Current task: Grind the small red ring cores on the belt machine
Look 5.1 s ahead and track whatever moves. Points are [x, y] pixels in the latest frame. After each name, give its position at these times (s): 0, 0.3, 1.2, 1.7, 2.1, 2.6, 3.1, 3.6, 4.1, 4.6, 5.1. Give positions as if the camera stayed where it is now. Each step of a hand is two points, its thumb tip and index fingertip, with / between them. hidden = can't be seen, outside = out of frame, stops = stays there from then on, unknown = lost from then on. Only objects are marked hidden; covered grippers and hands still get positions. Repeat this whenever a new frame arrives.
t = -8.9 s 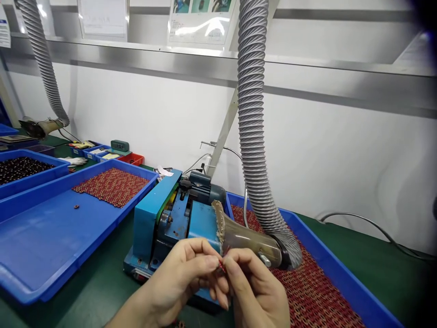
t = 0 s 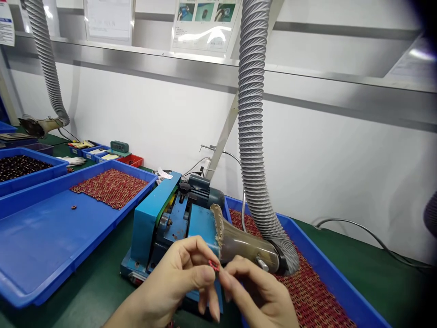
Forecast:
small red wire-wound ring core: [214, 266] hidden hidden [200, 273] stops
left hand: [222, 270]/[219, 270] [235, 291]/[219, 287] [232, 281]/[224, 286] [212, 270]/[216, 287] [211, 271]/[216, 288] [207, 270]/[216, 284] [209, 267]/[220, 286] [210, 271]/[216, 291] [209, 267]/[214, 286] [205, 264]/[215, 284] [210, 272]/[214, 292]
right hand: [224, 268]/[215, 271] [229, 275]/[214, 283] [220, 278]/[225, 287] [227, 272]/[233, 269] [222, 273]/[226, 269] [235, 264]/[228, 299] [235, 267]/[224, 285] [223, 278]/[219, 283] [220, 275]/[219, 275] [236, 271]/[227, 279] [216, 275]/[218, 273]

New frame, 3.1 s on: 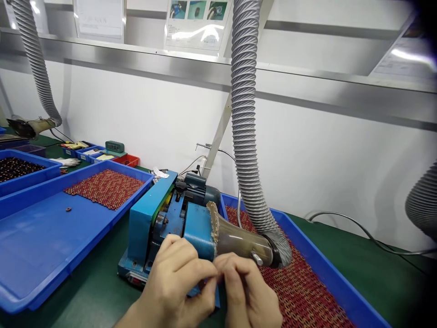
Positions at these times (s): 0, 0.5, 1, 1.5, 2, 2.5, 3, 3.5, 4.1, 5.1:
right hand: [229, 261]/[218, 279] [218, 272]/[213, 277] [214, 270]/[213, 270] [229, 265]/[221, 273] [211, 270]/[212, 268] [231, 261]/[224, 290] [226, 259]/[219, 292] [217, 260]/[212, 276] [216, 259]/[212, 279] [216, 273]/[213, 272]

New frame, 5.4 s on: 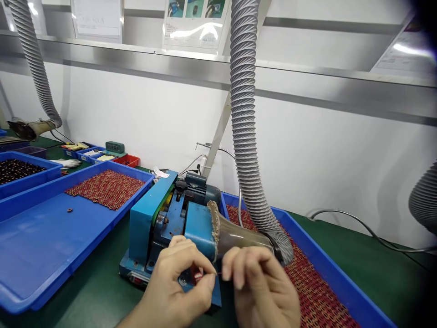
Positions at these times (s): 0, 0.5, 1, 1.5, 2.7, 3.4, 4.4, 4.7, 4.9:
small red wire-wound ring core: [198, 274] [198, 266] [199, 258] [198, 262] [193, 264] [196, 261] [198, 262] [206, 258] [204, 258]
left hand: [204, 268]/[210, 287] [208, 249]/[207, 258] [179, 229]/[182, 238] [201, 249]/[201, 259] [185, 230]/[186, 239] [197, 248]/[199, 254] [201, 265]/[212, 255] [188, 242]/[198, 259] [196, 250]/[203, 237]
right hand: [245, 258]/[239, 274] [200, 259]/[205, 253] [202, 256]/[203, 251] [201, 259]/[202, 250] [198, 261]/[207, 265] [200, 261]/[211, 263] [194, 263]/[206, 239] [206, 260]/[211, 251] [207, 260]/[210, 253]

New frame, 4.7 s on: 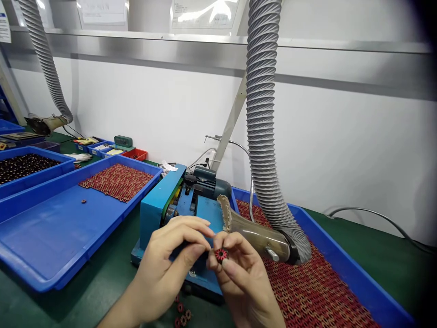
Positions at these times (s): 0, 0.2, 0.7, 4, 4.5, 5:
small red wire-wound ring core: [221, 255] [219, 255] [211, 258] hidden hidden hidden
left hand: [201, 238]/[212, 256] [210, 246]/[217, 233] [197, 226]/[191, 227] unknown
right hand: [222, 257]/[226, 248] [223, 258]/[225, 250] [212, 260]/[219, 254] outside unknown

